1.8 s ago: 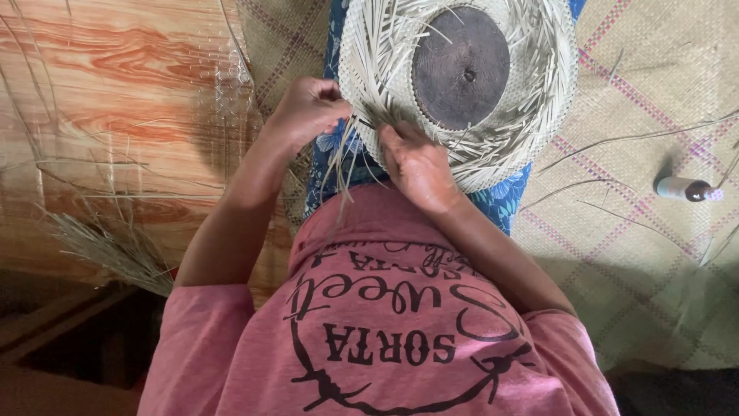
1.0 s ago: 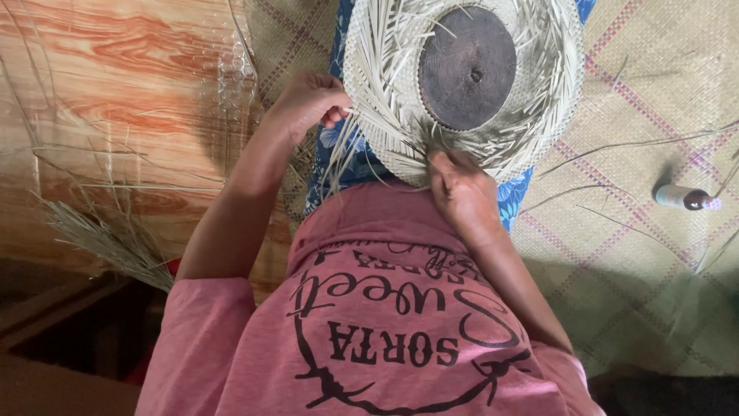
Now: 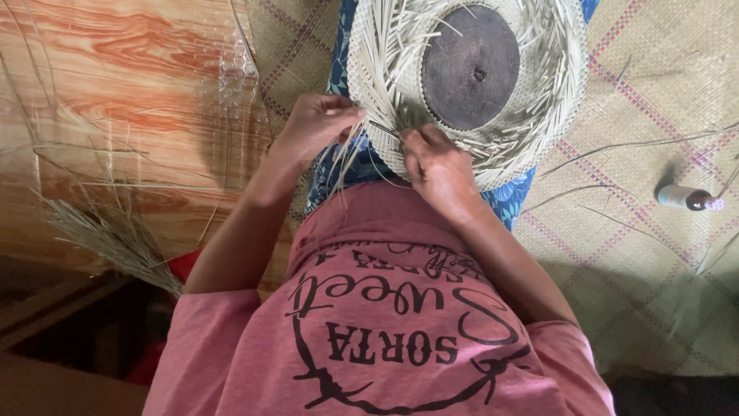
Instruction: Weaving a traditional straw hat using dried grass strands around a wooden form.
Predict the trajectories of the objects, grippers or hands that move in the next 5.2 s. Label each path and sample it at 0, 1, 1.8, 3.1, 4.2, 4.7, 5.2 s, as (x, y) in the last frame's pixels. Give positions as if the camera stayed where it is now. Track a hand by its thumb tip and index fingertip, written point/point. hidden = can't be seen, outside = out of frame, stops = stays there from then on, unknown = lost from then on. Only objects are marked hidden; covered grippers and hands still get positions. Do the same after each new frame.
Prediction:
woven straw hat on a round wooden form: (468, 72) (466, 70) (467, 68) (478, 60) (472, 65) (460, 77) (460, 79)
thin black-handled metal weaving tool: (398, 136) (388, 132) (379, 123) (391, 121) (392, 125) (388, 136) (445, 173)
left hand: (360, 112)/(357, 118) (349, 120)/(351, 111) (350, 125)/(358, 128) (363, 119)/(362, 107) (368, 112)/(355, 95) (353, 111)/(347, 115) (352, 109)/(344, 114)
right hand: (409, 148)/(405, 141) (396, 144)/(393, 142) (389, 131)/(383, 123) (399, 135)/(397, 121) (401, 138)/(398, 129) (404, 148)/(398, 132) (457, 179)/(453, 175)

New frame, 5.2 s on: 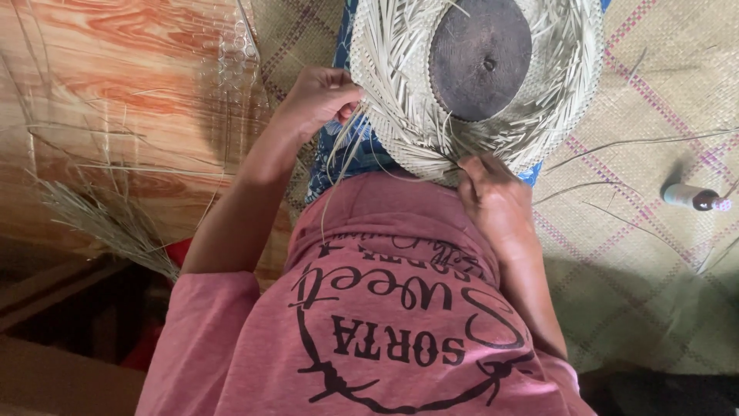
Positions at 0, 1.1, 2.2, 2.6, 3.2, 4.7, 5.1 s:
thin black-handled metal weaving tool: (456, 165) (399, 123) (403, 127) (398, 128) (394, 124) (395, 123) (400, 124)
left hand: (361, 94)/(352, 99) (369, 103)/(362, 112) (373, 106)/(369, 116) (371, 105)/(369, 116) (361, 111)/(366, 105) stops
right hand: (468, 171)/(464, 167) (416, 138)/(411, 134) (416, 144)/(413, 138) (411, 141)/(405, 136) (406, 136)/(401, 136) (403, 129)/(395, 122) (406, 129)/(396, 122)

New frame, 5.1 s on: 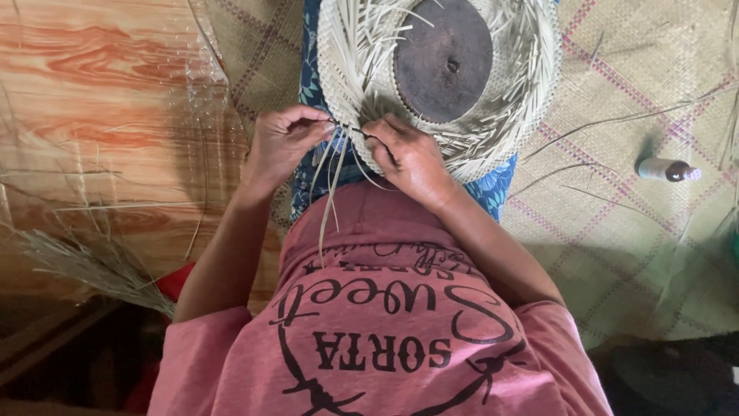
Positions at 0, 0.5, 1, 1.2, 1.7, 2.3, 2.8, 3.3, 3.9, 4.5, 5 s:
woven straw hat on a round wooden form: (440, 65) (438, 75) (430, 81) (429, 81) (429, 81) (430, 79) stops
thin black-handled metal weaving tool: (365, 134) (364, 136) (385, 146) (412, 158) (410, 144) (405, 147) (414, 149) (413, 150) (371, 141) stops
left hand: (330, 126)/(328, 115) (339, 124)/(336, 124) (325, 119)/(316, 124) (322, 116)/(316, 120) (324, 121)/(316, 112) (309, 113)/(309, 120) (295, 109)/(282, 95) (243, 101)/(237, 94) (331, 120)/(332, 124) (335, 126)/(335, 126) (331, 129)/(337, 113)
right hand: (371, 139)/(361, 133) (375, 146)/(369, 136) (397, 153)/(393, 149) (421, 159)/(419, 166) (417, 144)/(407, 134) (408, 151)/(403, 141) (411, 152)/(404, 141) (410, 154)/(403, 143) (393, 145)/(377, 136) (383, 141)/(372, 135) (378, 140)/(367, 136)

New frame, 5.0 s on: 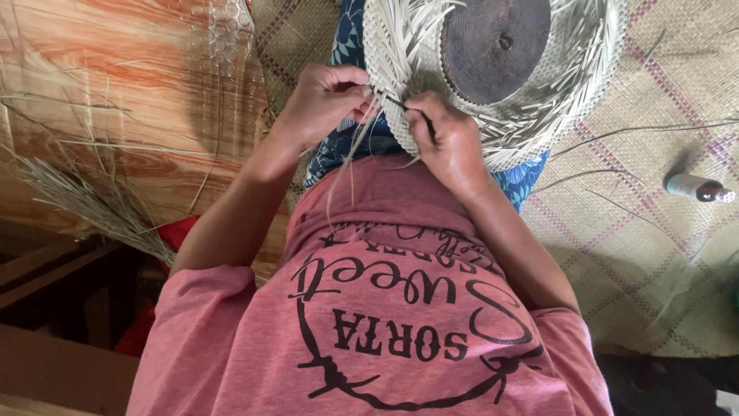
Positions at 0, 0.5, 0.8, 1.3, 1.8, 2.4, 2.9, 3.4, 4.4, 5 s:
left hand: (367, 93)/(376, 76) (333, 73)/(350, 74) (371, 98)/(371, 95) (367, 102)/(367, 101) (374, 84)/(374, 68) (373, 74)/(355, 109) (386, 88)/(391, 86) (392, 90)/(397, 87) (379, 73)/(381, 69) (366, 103)/(365, 92)
right hand: (418, 113)/(407, 106) (409, 103)/(407, 93) (411, 110)/(402, 108) (409, 105)/(406, 96) (405, 110)/(411, 98) (421, 64)/(423, 72) (414, 75)/(425, 81) (421, 81)/(415, 79) (395, 75)/(394, 56) (482, 128)/(473, 122)

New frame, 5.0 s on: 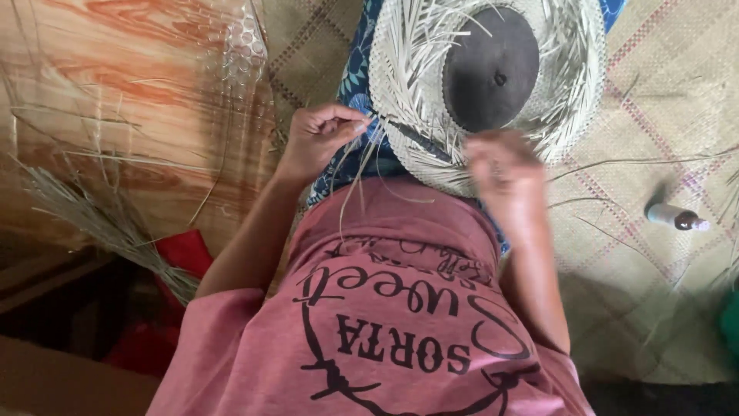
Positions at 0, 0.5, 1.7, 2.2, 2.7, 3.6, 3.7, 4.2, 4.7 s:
thin black-handled metal weaving tool: (420, 141) (397, 128) (400, 132) (399, 134) (390, 128) (431, 150) (430, 152) (413, 138) (412, 136)
left hand: (364, 126)/(364, 116) (360, 120)/(358, 110) (364, 122)/(365, 112) (370, 121)/(365, 113) (370, 116)/(372, 107) (367, 108)/(363, 111) (370, 110)/(365, 118) (376, 122)/(376, 122) (374, 119)/(369, 127)
right hand: (472, 149)/(463, 144) (409, 135)/(411, 123) (417, 140)/(409, 124) (412, 141)/(404, 127) (414, 145)/(406, 126) (451, 170)/(437, 149) (444, 174)/(434, 151) (437, 161)/(419, 135) (427, 154)/(407, 141)

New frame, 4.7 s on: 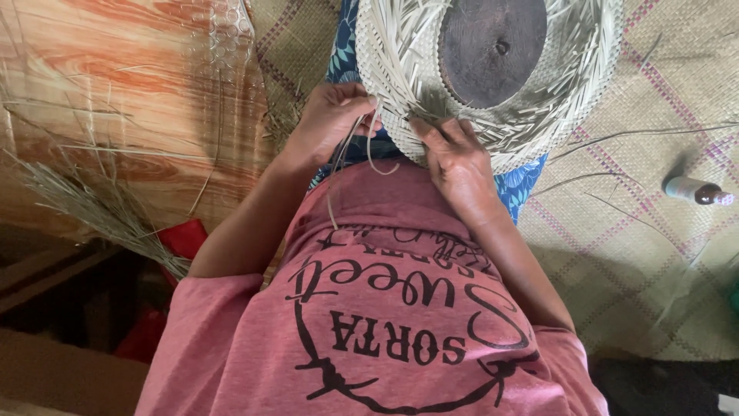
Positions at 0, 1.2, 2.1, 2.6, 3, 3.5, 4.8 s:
thin black-handled metal weaving tool: (415, 119) (401, 112) (403, 112) (404, 112) (401, 111) (407, 116) (416, 121)
left hand: (375, 98)/(370, 108) (351, 137)/(356, 150) (348, 119)/(349, 113) (362, 104)/(363, 94) (377, 96)/(375, 88) (369, 96)/(359, 98) (364, 112)/(366, 115)
right hand: (432, 137)/(410, 123) (415, 124)/(398, 117) (420, 121)/(402, 117) (417, 122)/(403, 120) (426, 134)/(402, 102) (426, 134)/(414, 112) (444, 141)/(425, 130)

